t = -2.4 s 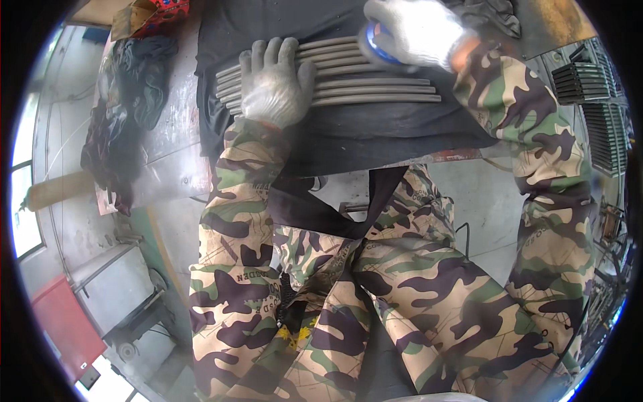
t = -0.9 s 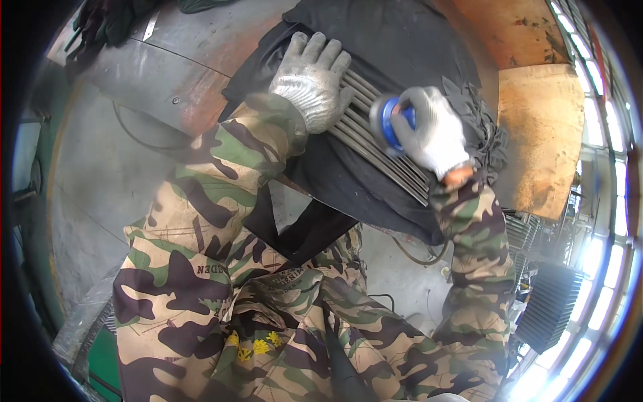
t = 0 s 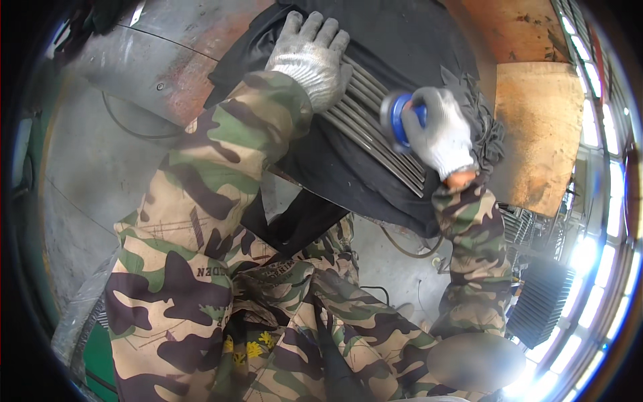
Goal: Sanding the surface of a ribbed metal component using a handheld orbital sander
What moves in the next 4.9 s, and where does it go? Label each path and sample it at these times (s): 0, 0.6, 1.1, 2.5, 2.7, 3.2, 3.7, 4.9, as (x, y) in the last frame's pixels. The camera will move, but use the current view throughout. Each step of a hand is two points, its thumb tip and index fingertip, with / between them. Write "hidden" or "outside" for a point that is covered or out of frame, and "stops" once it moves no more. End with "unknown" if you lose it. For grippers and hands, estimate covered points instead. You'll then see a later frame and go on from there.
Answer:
blue orbital sander: (405, 121) (417, 108) (408, 119) (436, 125) (425, 130) (409, 118) (410, 126) (384, 117)
bunch of gray metal rods: (364, 116) (369, 112) (368, 111) (362, 95) (357, 95) (352, 96) (355, 106) (351, 103)
left hand: (344, 61)/(343, 28) (343, 57)/(338, 24) (349, 57)/(343, 23) (346, 36)/(344, 14) (342, 36)/(340, 12) (337, 32)/(335, 15) (325, 66)/(333, 30) (336, 70)/(340, 41)
right hand: (412, 107)/(418, 96) (421, 99)/(427, 89) (415, 106)/(422, 95) (439, 121)/(444, 112) (432, 120)/(439, 107) (423, 104)/(429, 96) (409, 113)/(415, 103) (387, 105)/(388, 88)

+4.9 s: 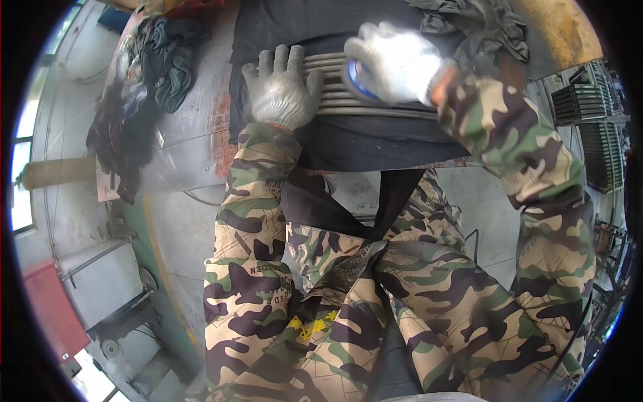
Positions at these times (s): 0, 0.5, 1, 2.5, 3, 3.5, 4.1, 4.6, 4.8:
blue orbital sander: (366, 79) (360, 86) (374, 90) (397, 92) (357, 82) (353, 100) (384, 92) (410, 76) (415, 93)
bunch of gray metal rods: (340, 86) (328, 86) (335, 83) (340, 85) (331, 77) (328, 75) (335, 75) (345, 75) (345, 78)
left hand: (304, 75)/(286, 53) (305, 71)/(288, 50) (302, 69)/(283, 48) (299, 67)/(280, 46) (305, 70)/(288, 41) (300, 54)/(284, 34) (300, 53)/(284, 33) (293, 57)/(277, 36) (295, 61)/(280, 38)
right hand: (357, 68)/(347, 53) (367, 77)/(357, 60) (376, 78)/(369, 62) (395, 84)/(390, 67) (357, 73)/(347, 54) (350, 80)/(340, 62) (384, 78)/(376, 60) (410, 75)/(405, 56) (419, 82)/(413, 65)

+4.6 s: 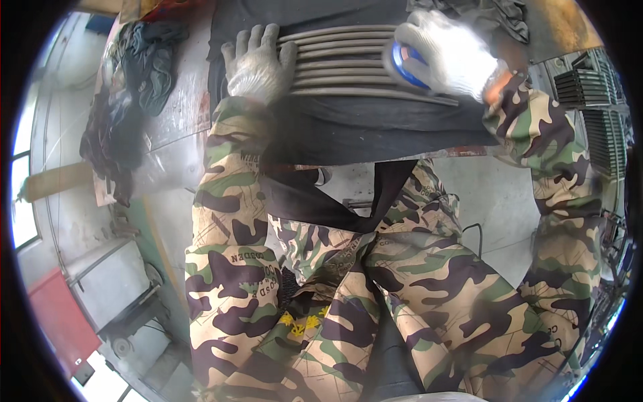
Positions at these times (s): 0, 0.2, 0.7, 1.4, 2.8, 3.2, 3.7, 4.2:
blue orbital sander: (408, 63) (415, 80) (380, 80) hidden (531, 70) stops
bunch of gray metal rods: (344, 62) (344, 65) (337, 71) (331, 88) (332, 85) (328, 83) (328, 79) (323, 72)
left hand: (290, 45)/(274, 25) (292, 49)/(276, 26) (290, 61)/(275, 38) (280, 79)/(267, 51) (280, 113)/(253, 60) (284, 116)/(270, 77) (292, 112)/(281, 84) (285, 109)/(284, 84)
right hand: (409, 61)/(403, 43) (418, 70)/(411, 52) (381, 75)/(374, 58) (336, 48)/(334, 39) (473, 78)/(477, 56) (418, 115)/(410, 79) (424, 109)/(422, 89) (421, 88)/(416, 66)

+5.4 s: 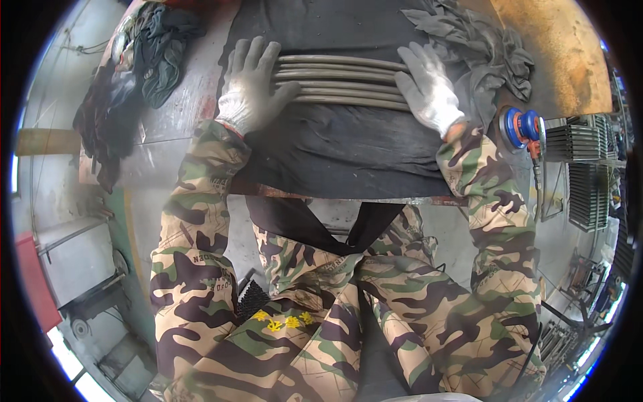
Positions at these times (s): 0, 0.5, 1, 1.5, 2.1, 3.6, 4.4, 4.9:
blue orbital sander: (521, 127) (521, 127) (521, 127) (521, 127) (521, 127) (390, 73) (380, 75) (384, 65)
bunch of gray metal rods: (340, 80) (337, 73) (339, 74) (351, 81) (356, 83) (335, 74) (338, 75) (342, 79)
left hand: (288, 85)/(271, 42) (296, 78)/(275, 36) (297, 73)/(274, 32) (287, 95)/(276, 40) (296, 109)/(278, 50) (319, 63)/(294, 35) (321, 58)/(294, 34) (318, 63)/(293, 39)
right hand: (398, 76)/(403, 48) (387, 73)/(401, 40) (381, 70)/(397, 37) (417, 69)/(415, 47) (431, 55)/(420, 44) (385, 56)/(391, 45) (376, 49)/(385, 38) (378, 47)/(386, 37)

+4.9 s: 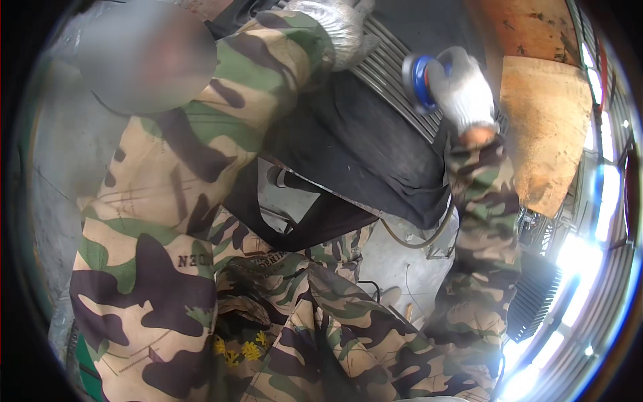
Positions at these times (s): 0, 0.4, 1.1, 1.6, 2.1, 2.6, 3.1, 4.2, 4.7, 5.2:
blue orbital sander: (426, 82) (416, 90) (410, 83) (414, 73) (405, 71) (416, 75) (423, 78) (404, 89) (413, 74) (373, 73)
bunch of gray metal rods: (378, 62) (376, 62) (374, 61) (378, 57) (371, 54) (374, 63) (373, 59) (367, 61) (376, 66) (345, 54)
left hand: (373, 32)/outside (367, 32)/outside (377, 22)/outside (374, 21)/outside (377, 17)/outside (367, 31)/outside (366, 30)/outside (353, 32)/outside (366, 41)/(379, 14) (335, 24)/outside
right hand: (434, 65)/(441, 61) (425, 63)/(433, 60) (421, 58)/(431, 52) (421, 49)/(431, 45) (416, 49)/(427, 46) (428, 54)/(440, 55) (437, 57)/(445, 58) (420, 72)/(420, 63) (426, 62)/(429, 53) (403, 62)/(402, 52)

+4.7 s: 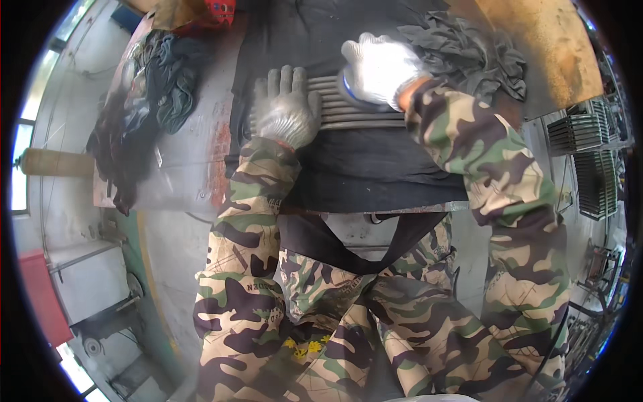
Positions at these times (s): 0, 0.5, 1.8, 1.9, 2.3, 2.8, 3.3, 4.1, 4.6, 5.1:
blue orbital sander: (358, 86) (334, 112) (363, 76) (364, 75) (363, 86) (373, 74) (375, 101) (388, 87) (389, 93) (398, 80)
bunch of gray metal rods: (336, 103) (313, 112) (330, 105) (329, 105) (329, 103) (331, 103) (323, 105) (329, 103) (331, 92) (333, 94)
left hand: (312, 94)/(302, 70) (286, 102)/(272, 79) (307, 98)/(293, 73) (307, 97)/(294, 72) (292, 94)/(279, 72) (296, 94)/(284, 72) (292, 92)/(277, 71) (306, 101)/(291, 72) (305, 72)/(290, 55) (309, 75)/(293, 53)
right hand: (353, 71)/(353, 60) (335, 91)/(334, 81) (362, 58)/(361, 51) (365, 60)/(365, 52) (354, 66)/(356, 56) (370, 56)/(375, 49) (378, 79)/(380, 64) (387, 69)/(392, 61) (391, 73)/(400, 65) (400, 61)/(407, 55)

